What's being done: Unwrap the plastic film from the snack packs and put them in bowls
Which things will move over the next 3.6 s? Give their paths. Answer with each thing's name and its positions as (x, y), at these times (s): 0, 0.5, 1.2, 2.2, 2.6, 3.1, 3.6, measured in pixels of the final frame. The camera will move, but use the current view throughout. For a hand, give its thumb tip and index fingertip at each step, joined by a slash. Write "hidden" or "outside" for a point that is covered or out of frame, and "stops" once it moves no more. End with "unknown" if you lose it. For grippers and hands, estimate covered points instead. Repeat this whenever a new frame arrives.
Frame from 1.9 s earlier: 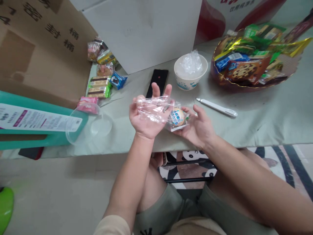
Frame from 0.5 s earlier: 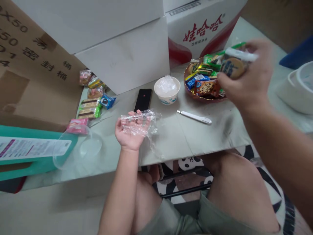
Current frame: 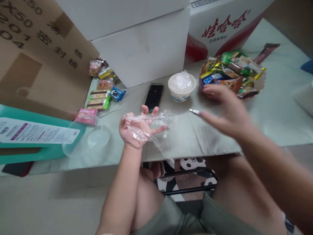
clear plastic film: (149, 127) (160, 129) (167, 135) (162, 130) (155, 131) (154, 130) (164, 132)
left hand: (127, 111)/(136, 122) (137, 116)/(136, 120) (144, 115)/(142, 117) (138, 111)/(134, 114) (123, 103)/(120, 111) (122, 105)/(118, 111) (131, 111)/(126, 114)
right hand: (198, 112)/(199, 90) (181, 112)/(177, 116) (189, 112)/(187, 119) (184, 113)/(186, 115) (179, 128)/(180, 118) (185, 134)/(181, 123) (191, 118)/(191, 115)

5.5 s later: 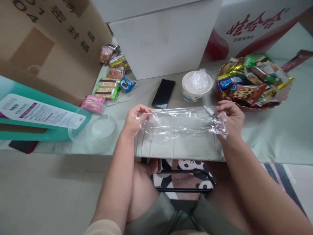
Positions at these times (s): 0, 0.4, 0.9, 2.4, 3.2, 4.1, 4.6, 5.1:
clear plastic film: (185, 123) (180, 123) (178, 125) (194, 158) (195, 127) (190, 134) (194, 131) (190, 133)
left hand: (153, 114)/(147, 114) (152, 113)/(146, 113) (147, 111)/(149, 115) (184, 149)/(192, 141) (182, 138)/(180, 141) (178, 137)/(178, 125) (187, 131)/(183, 132) (183, 131)/(181, 129)

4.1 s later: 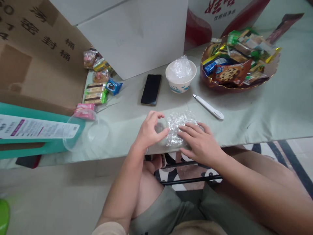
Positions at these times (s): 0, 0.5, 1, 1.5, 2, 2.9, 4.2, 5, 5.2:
clear plastic film: (181, 127) (181, 124) (178, 126) (172, 120) (172, 122) (174, 58) (180, 68) stops
blue snack packs: (114, 86) (114, 86) (114, 86) (114, 86) (114, 86) (114, 86) (114, 86) (156, 109) (168, 118)
clear plastic film: (114, 86) (114, 86) (114, 86) (114, 86) (114, 86) (114, 86) (114, 86) (154, 106) (167, 116)
left hand: (168, 131)/(166, 119) (173, 124)/(170, 126) (170, 124)/(169, 123) (168, 122)/(165, 116) (169, 125)/(168, 116) (150, 114)/(151, 116) (106, 114)/(107, 130) (129, 109)/(131, 112) (164, 124)/(164, 108)
right hand: (180, 144)/(177, 136) (198, 130)/(192, 115) (185, 120)/(189, 119) (181, 122)/(184, 113) (174, 125)/(178, 124) (178, 65)/(179, 56) (139, 76)/(142, 74) (152, 109)/(153, 105) (174, 117)/(169, 113)

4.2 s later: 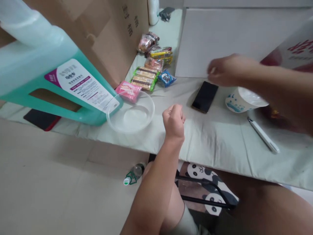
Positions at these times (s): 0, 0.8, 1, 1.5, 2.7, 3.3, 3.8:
blue snack packs: (166, 78) (234, 116) (239, 130) (225, 121) (232, 123) stops
clear plastic film: (166, 78) (232, 112) (238, 127) (228, 124) (235, 124) (231, 123) (231, 122)
white utility knife: (264, 135) (264, 135) (264, 135) (257, 130) (273, 125) (270, 129) (279, 129)
left hand: (179, 101)/(174, 118) (212, 106)/(203, 109) (252, 135)/(233, 118) (225, 124)/(218, 106) (229, 127)/(227, 117) (226, 126)/(224, 116) (229, 132)/(232, 117)
right hand: (210, 77)/(210, 76) (248, 115)/(236, 111) (257, 132)/(236, 125) (259, 134)/(256, 131) (283, 127)/(283, 128) (275, 130)/(279, 130) (285, 134)/(283, 134)

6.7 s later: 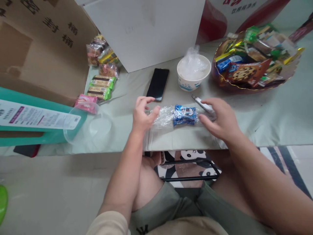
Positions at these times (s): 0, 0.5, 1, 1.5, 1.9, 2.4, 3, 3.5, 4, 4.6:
blue snack packs: (185, 116) (183, 115) (179, 128) (179, 128) (179, 128) (181, 128) (178, 127) (178, 127) (178, 127) (176, 124)
clear plastic film: (172, 117) (171, 113) (166, 127) (168, 132) (173, 134) (170, 129) (175, 127) (176, 128) (178, 124) (169, 124)
left hand: (160, 108)/(157, 103) (156, 117)/(156, 121) (143, 124)/(141, 130) (148, 117)/(146, 118) (156, 120)/(158, 121) (146, 103)/(146, 107) (139, 100)/(139, 105) (140, 100)/(139, 105) (139, 95)/(141, 104) (157, 117)/(151, 123)
right hand: (202, 115)/(199, 107) (199, 120)/(200, 124) (194, 147)/(193, 149) (189, 147)/(193, 151) (199, 128)/(197, 129) (185, 129)/(191, 107) (207, 109)/(203, 108) (211, 102)/(204, 107) unknown

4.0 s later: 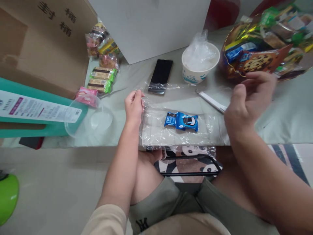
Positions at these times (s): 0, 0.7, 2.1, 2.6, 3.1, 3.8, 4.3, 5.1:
blue snack packs: (181, 121) (179, 118) outside (258, 24) (240, 42) (244, 44) stops
clear plastic film: (181, 119) (172, 118) (176, 116) (177, 116) (177, 116) (170, 119) (176, 118) (176, 122)
left hand: (140, 87)/(143, 97) (159, 110)/(152, 116) (153, 99)/(149, 103) (155, 98)/(151, 102) (154, 99)/(150, 102) (142, 106)/(133, 99) (161, 140)/(165, 142) (140, 112)/(139, 116)

